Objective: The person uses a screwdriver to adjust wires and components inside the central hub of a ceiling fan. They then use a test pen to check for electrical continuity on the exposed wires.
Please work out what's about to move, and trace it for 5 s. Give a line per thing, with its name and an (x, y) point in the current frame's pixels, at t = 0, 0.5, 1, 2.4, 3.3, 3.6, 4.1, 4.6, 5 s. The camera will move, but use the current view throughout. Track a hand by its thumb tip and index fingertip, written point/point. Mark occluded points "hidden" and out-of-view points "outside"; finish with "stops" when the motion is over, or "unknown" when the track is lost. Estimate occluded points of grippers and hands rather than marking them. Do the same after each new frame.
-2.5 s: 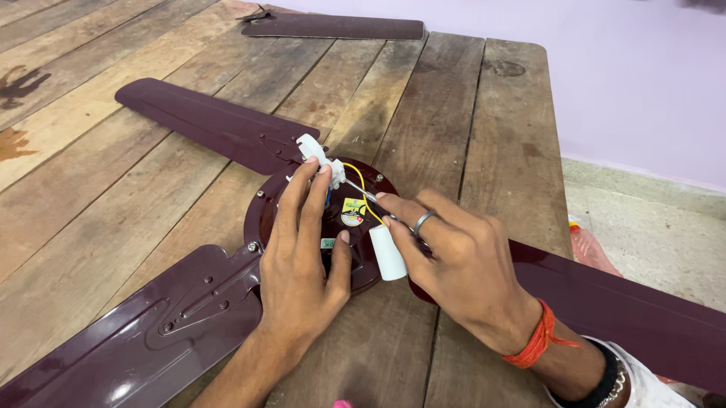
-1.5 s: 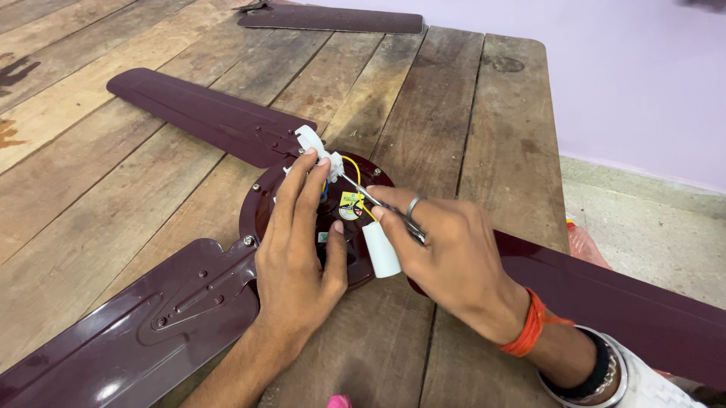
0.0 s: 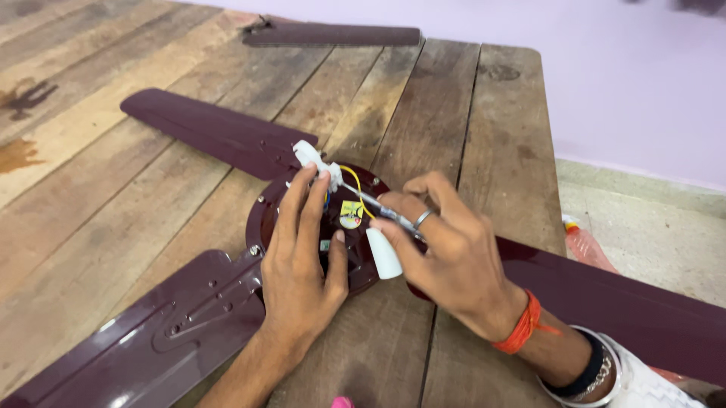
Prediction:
tester screwdriver: (388, 213) (386, 204) (383, 205) (378, 212) (380, 215) (385, 215) (374, 214) (371, 214) (367, 214)
right hand: (385, 224)/(389, 203) (402, 219)/(386, 208) (397, 223)/(383, 211) (382, 219)/(377, 204) (388, 217)/(377, 205) (391, 218)/(383, 206) (386, 227)/(376, 212) (385, 224)/(372, 213) (381, 226)/(364, 211)

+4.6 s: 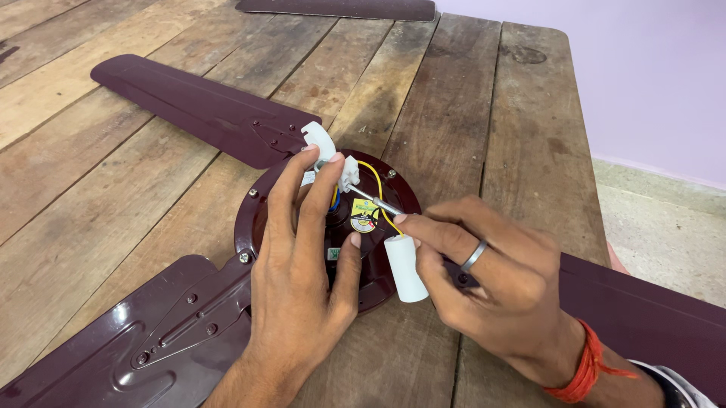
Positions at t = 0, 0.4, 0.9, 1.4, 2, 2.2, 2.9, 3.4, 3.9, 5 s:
tester screwdriver: (407, 221) (403, 222) (407, 231) (405, 234) (399, 227) (404, 231) (406, 222) (412, 227) (405, 239) (399, 237)
right hand: (424, 234)/(409, 221) (420, 238)/(402, 219) (413, 241)/(396, 207) (410, 251)/(387, 209) (422, 262)/(384, 214) (427, 267)/(381, 216) (409, 231)/(378, 196) (417, 241)/(397, 205) (409, 250)/(394, 217) (397, 248)/(389, 211)

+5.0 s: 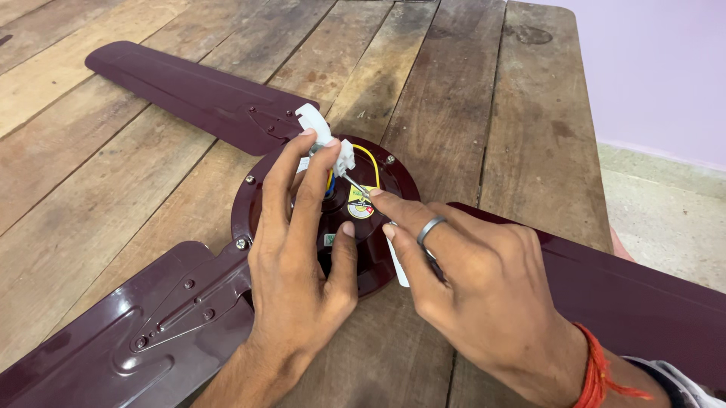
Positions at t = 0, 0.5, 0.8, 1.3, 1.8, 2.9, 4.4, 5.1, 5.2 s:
tester screwdriver: (392, 221) (399, 213) (416, 204) (410, 207) (415, 206) (405, 207) stops
left hand: (341, 228)/(332, 145) (345, 224)/(331, 145) (341, 225)/(326, 142) (344, 226)/(320, 134) (347, 230)/(321, 137) stops
right hand: (390, 232)/(382, 194) (401, 224)/(386, 194) (412, 207)/(407, 176) (407, 214)/(402, 183) (416, 210)/(407, 181) (414, 215)/(398, 184) (407, 222)/(396, 185) (412, 218)/(401, 193) (413, 217)/(402, 193)

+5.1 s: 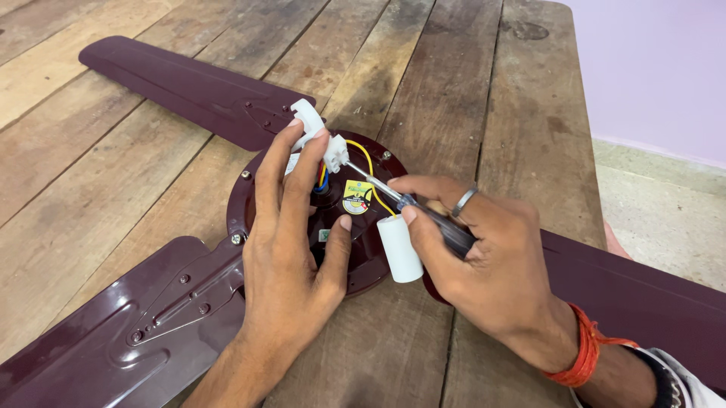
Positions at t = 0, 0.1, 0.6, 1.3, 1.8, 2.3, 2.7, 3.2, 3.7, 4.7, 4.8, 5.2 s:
tester screwdriver: (406, 203) (408, 204) (408, 203) (421, 190) (413, 197) (408, 196) (420, 186) (419, 184) (417, 188) (411, 197) (425, 191) (392, 224)
white cylindrical capacitor: (399, 248) (399, 248) (399, 248) (391, 206) (332, 128) (328, 126) (271, 145) (311, 254) (389, 234) (328, 128) stops
white plastic ring bracket with terminal block: (321, 137) (322, 138) (321, 139) (307, 133) (301, 153) (297, 150) (312, 152) (314, 135) (310, 135) (297, 150) (298, 149) (302, 148)
left hand: (340, 221)/(319, 134) (340, 222)/(319, 135) (332, 210)/(319, 138) (315, 214)/(299, 164) (326, 227)/(331, 203) (316, 230)/(286, 188) (351, 261)/(373, 228) (322, 221)/(306, 176) (303, 210)/(282, 168) (317, 227)/(305, 182) (313, 220)/(300, 175) (313, 225)/(307, 176)
right hand: (412, 213)/(400, 188) (412, 212)/(402, 187) (410, 209)/(404, 185) (422, 198)/(417, 173) (417, 206)/(409, 180) (412, 205)/(404, 178) (427, 192)/(421, 163) (426, 191)/(420, 163) (426, 194)/(417, 166) (420, 206)/(412, 182) (434, 194)/(428, 172) (399, 232)/(387, 212)

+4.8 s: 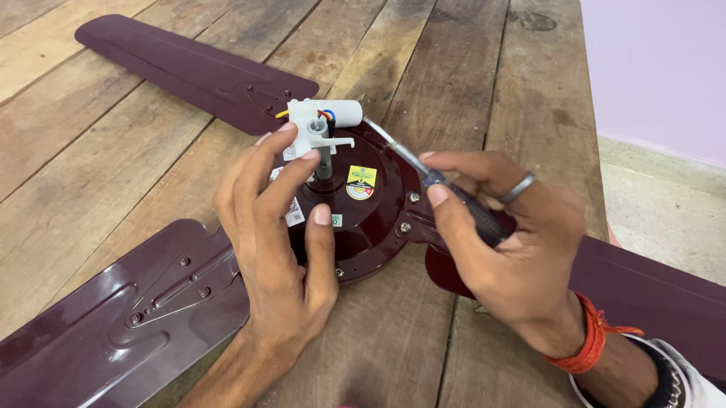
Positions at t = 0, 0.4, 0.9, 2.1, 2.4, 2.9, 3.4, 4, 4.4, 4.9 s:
tester screwdriver: (434, 181) (400, 214) (397, 204) (392, 203) (386, 203) (377, 215) (395, 187) (404, 171) (404, 167) (380, 246)
white cylindrical capacitor: (337, 113) (340, 112) (303, 118) (297, 118) (300, 117) (304, 115) (279, 126) (247, 155) (248, 151) (232, 150)
white plastic ring bracket with terminal block: (307, 135) (312, 134) (320, 145) (317, 142) (314, 141) (314, 141) (323, 138) (325, 142) (326, 139) (311, 144)
left hand: (321, 208)/(310, 161) (320, 213)/(317, 163) (326, 212)/(333, 168) (313, 200)/(288, 156) (319, 205)/(296, 152) (324, 205)/(298, 148) (317, 205)/(294, 153) (328, 214)/(314, 154) (328, 215)/(310, 145) (318, 215)/(303, 140)
right hand: (443, 184)/(439, 161) (406, 222)/(395, 202) (395, 214)/(386, 184) (389, 216)/(391, 195) (396, 234)/(367, 207) (387, 242)/(357, 215) (409, 200)/(393, 164) (419, 186)/(410, 153) (429, 181)/(413, 149) (404, 268)/(396, 260)

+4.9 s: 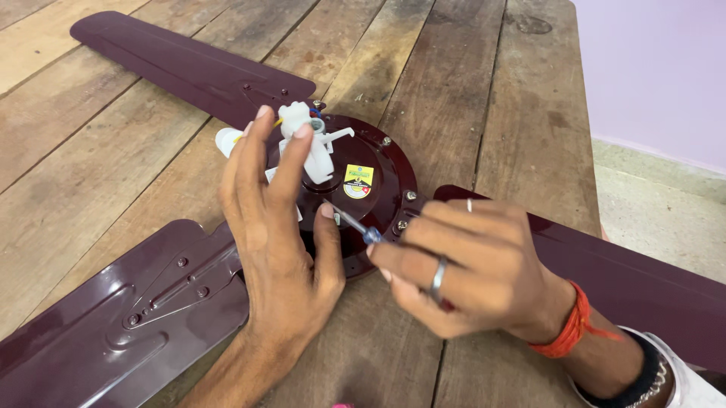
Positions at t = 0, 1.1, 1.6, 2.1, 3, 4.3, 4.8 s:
tester screwdriver: (378, 240) (396, 193) (389, 205) (384, 202) (395, 196) (409, 188) (402, 181)
white cylindrical capacitor: (230, 143) (282, 114) (286, 113) (292, 114) (302, 116) (377, 127) (367, 113)
white plastic ring bracket with terminal block: (310, 138) (310, 117) (315, 113) (324, 116) (326, 116) (325, 119) (319, 116)
left hand: (316, 209)/(302, 134) (323, 208)/(307, 133) (329, 202)/(287, 116) (328, 197)/(272, 104) (323, 192)/(271, 99) (312, 182)/(295, 115) (293, 175)/(303, 133)
right hand: (401, 263)/(393, 254) (405, 205)/(399, 192) (400, 216)/(392, 206) (393, 220)/(384, 207) (400, 203)/(401, 190) (420, 191)/(419, 184) (411, 194)/(416, 181)

